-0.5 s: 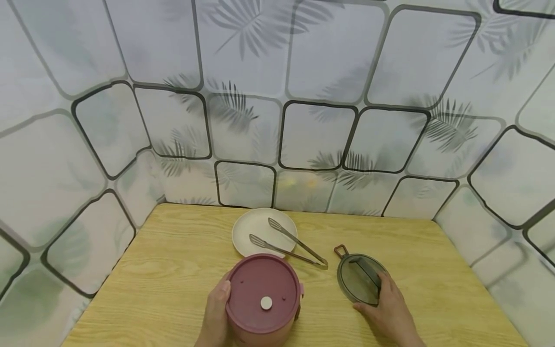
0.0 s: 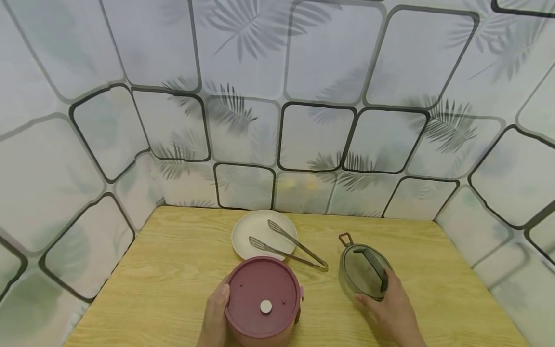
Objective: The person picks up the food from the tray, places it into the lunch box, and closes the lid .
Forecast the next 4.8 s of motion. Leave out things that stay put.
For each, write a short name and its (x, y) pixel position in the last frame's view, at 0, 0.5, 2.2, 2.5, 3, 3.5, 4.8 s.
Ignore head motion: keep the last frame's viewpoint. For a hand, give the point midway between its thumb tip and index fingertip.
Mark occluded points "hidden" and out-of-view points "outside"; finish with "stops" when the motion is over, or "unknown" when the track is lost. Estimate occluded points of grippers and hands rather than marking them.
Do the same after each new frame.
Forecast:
transparent gray lunch box lid with handle: (365, 272) (333, 257) (261, 293) (261, 292) (260, 293) (260, 293) hidden
left hand: (234, 275) (234, 276) (221, 275) (222, 278) (219, 285) (220, 287) unknown
right hand: (371, 280) (340, 267) (277, 299) (277, 297) (291, 266) (289, 267) unknown

